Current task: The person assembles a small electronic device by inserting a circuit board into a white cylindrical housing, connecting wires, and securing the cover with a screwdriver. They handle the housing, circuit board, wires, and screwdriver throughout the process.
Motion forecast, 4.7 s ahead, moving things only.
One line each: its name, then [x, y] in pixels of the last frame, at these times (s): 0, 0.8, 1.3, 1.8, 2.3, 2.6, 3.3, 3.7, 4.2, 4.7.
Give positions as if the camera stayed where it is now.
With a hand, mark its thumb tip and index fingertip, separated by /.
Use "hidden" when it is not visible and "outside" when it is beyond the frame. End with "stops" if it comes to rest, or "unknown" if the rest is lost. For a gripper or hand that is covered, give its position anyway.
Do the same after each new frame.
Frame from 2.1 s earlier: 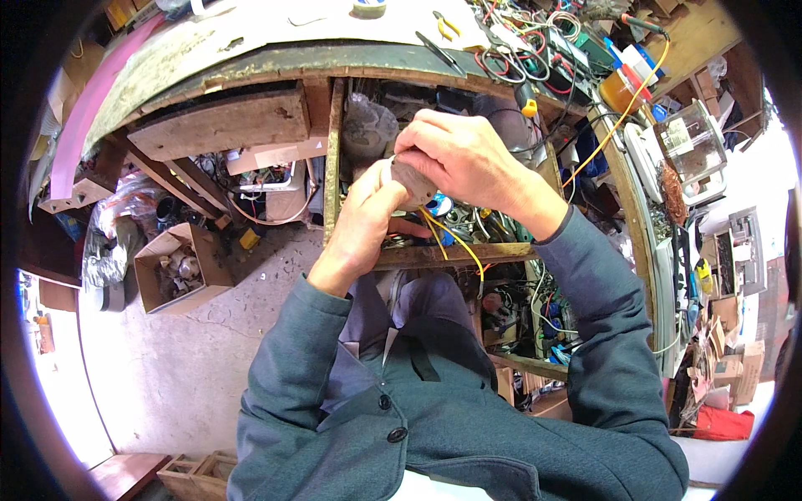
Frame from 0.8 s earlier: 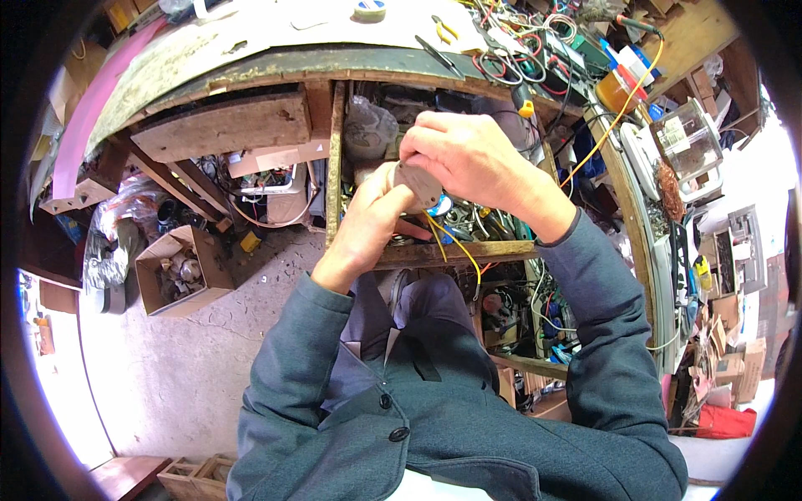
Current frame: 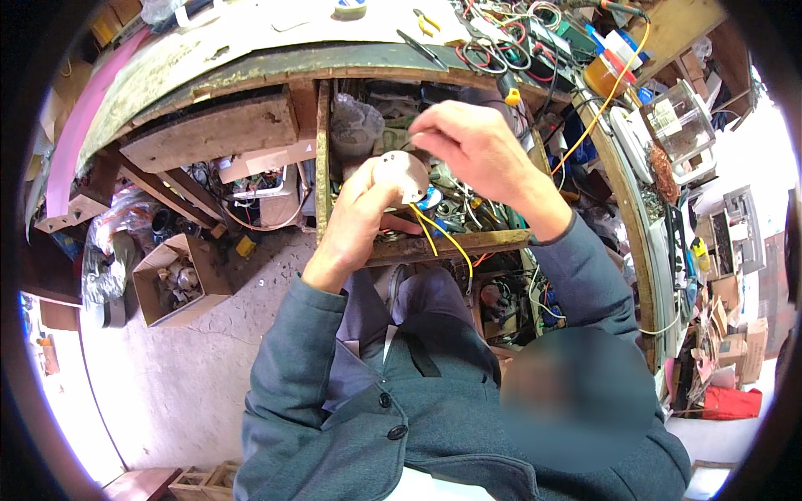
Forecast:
black and yellow screwdriver: [421, 134] [487, 144] [464, 150] [460, 150] [449, 147] [451, 124] [442, 123] [444, 123] [439, 149] [443, 157]
right hand: [420, 148]/[429, 141] [498, 160]/[502, 140] [475, 160]/[481, 141] [473, 161]/[479, 142] [463, 150]/[458, 125] [431, 126]/[443, 76] [421, 127]/[437, 49] [425, 139]/[442, 66] [459, 155]/[486, 145] [460, 160]/[466, 144]

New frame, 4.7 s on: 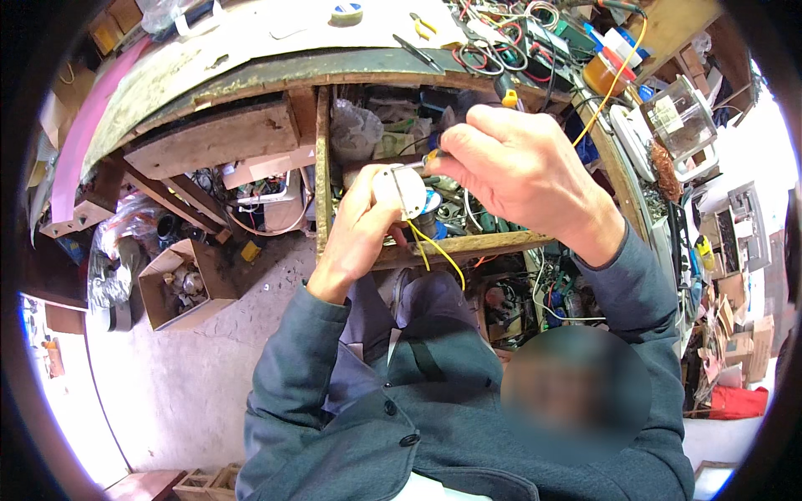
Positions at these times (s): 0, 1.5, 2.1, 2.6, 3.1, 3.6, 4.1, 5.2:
white round lamp socket with yellow wires: [401, 192] [405, 196] [405, 197] [387, 185] [375, 182] [358, 172] [373, 172] [383, 173]
black and yellow screwdriver: [434, 160] [437, 153] [437, 158] [435, 143] [394, 13] outside [442, 182] [426, 191]
left hand: [398, 202]/[406, 175] [399, 207]/[407, 181] [401, 210]/[406, 178] [387, 199]/[384, 163] [375, 192]/[367, 158] [363, 182]/[361, 156] [370, 184]/[376, 154] [381, 180]/[386, 160]
right hand: [451, 163]/[456, 146] [449, 165]/[469, 150] [446, 154]/[469, 145] [461, 150]/[455, 137] [390, 15]/[392, 14] [382, 11]/[388, 9] [405, 191]/[401, 177] [412, 196]/[406, 181]

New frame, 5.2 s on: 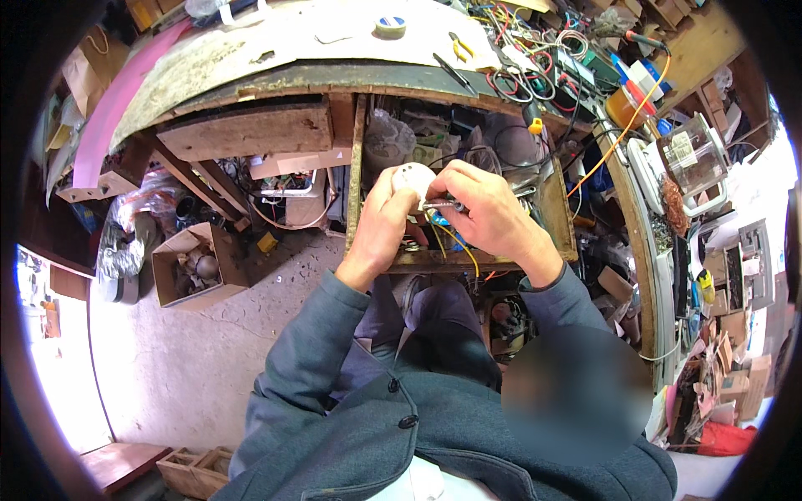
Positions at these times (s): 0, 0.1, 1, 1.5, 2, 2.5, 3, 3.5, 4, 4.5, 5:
black and yellow screwdriver: [452, 204] [452, 209] [448, 200] [445, 195] [473, 179] [470, 207] [468, 208] [452, 194] [466, 182] [464, 184] [465, 194]
right hand: [440, 207]/[436, 193] [439, 209]/[435, 194] [440, 208]/[438, 192] [434, 209]/[434, 191] [485, 202]/[469, 175] [484, 215]/[478, 205] [484, 217]/[484, 210] [468, 202]/[459, 184] [473, 170]/[477, 152] [471, 181]/[472, 162] [471, 184]/[473, 170]

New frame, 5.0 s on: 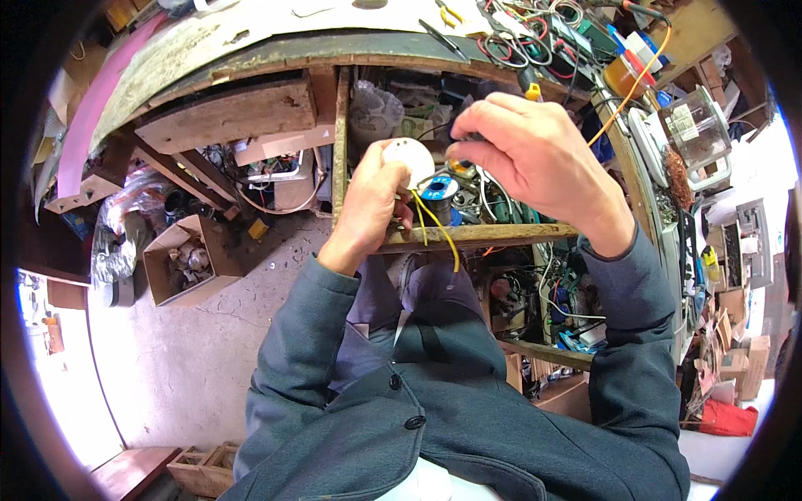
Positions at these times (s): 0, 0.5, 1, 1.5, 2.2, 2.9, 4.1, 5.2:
black and yellow screwdriver: [460, 164] [458, 168] [452, 185] [446, 190] [454, 203] [457, 194] [468, 154] [451, 164]
right hand: [465, 153]/[467, 137] [472, 170]/[481, 157] [493, 201]/[491, 189] [477, 207]/[481, 191] [466, 212]/[451, 201] [459, 208]/[447, 196] [460, 164]/[456, 154] [474, 175]/[473, 164]

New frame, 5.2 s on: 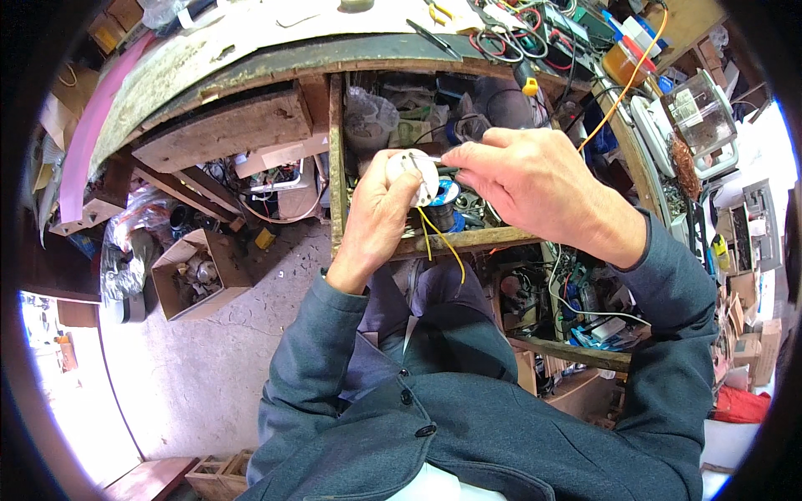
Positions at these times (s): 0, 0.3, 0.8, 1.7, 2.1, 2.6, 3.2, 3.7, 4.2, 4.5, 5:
white round lamp socket with yellow wires: [412, 178] [412, 177] [415, 182] [388, 165] [375, 158] [372, 162] [374, 161] [371, 155] [383, 146] [389, 140] [383, 153]
left hand: [415, 168]/[420, 163] [414, 170]/[421, 162] [420, 174]/[423, 167] [344, 154]/[387, 142] [332, 154]/[372, 136] [325, 155]/[362, 135] [327, 154]/[365, 137] [324, 147]/[366, 140] [342, 142]/[364, 123] [373, 144]/[372, 125] [355, 158]/[381, 132]
right hand: [474, 179]/[471, 168] [474, 177]/[473, 167] [486, 171]/[482, 165] [515, 182]/[518, 172] [424, 171]/[420, 147] [408, 163]/[393, 151] [409, 165]/[394, 159] [405, 175]/[388, 161] [417, 172]/[405, 140] [407, 179]/[409, 136] [407, 176]/[412, 128]

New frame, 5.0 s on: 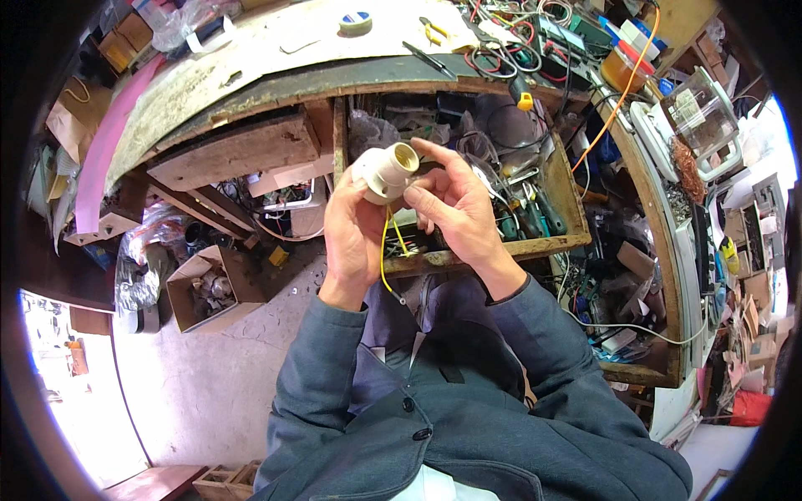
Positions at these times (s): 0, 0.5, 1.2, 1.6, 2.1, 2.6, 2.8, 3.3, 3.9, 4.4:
white round lamp socket with yellow wires: [385, 173] [393, 179] [395, 182] [391, 182] [390, 189] [389, 193] [398, 190] [398, 194] [396, 201] [404, 193]
tape roll with blue and white label: [356, 24] [356, 24] [356, 24] [356, 24] [356, 24] [344, 31] [357, 22] [574, 1] [590, 16] [589, 14]
left hand: [358, 179]/[383, 153] [363, 180]/[388, 157] [366, 177]/[395, 165] [381, 177]/[391, 163] [380, 185]/[375, 161] [381, 185]/[376, 166] [389, 183]/[385, 167] [388, 185]/[382, 168] [399, 198]/[378, 178] [409, 191]/[386, 169]
right hand: [407, 195]/[412, 148] [405, 202]/[406, 163] [409, 203]/[406, 165] [410, 201]/[406, 164] [403, 109]/[395, 93] [349, 32]/[351, 23] [354, 29]/[356, 19] outside/[575, 1] [586, 15]/[595, 13] [589, 20]/[595, 6]

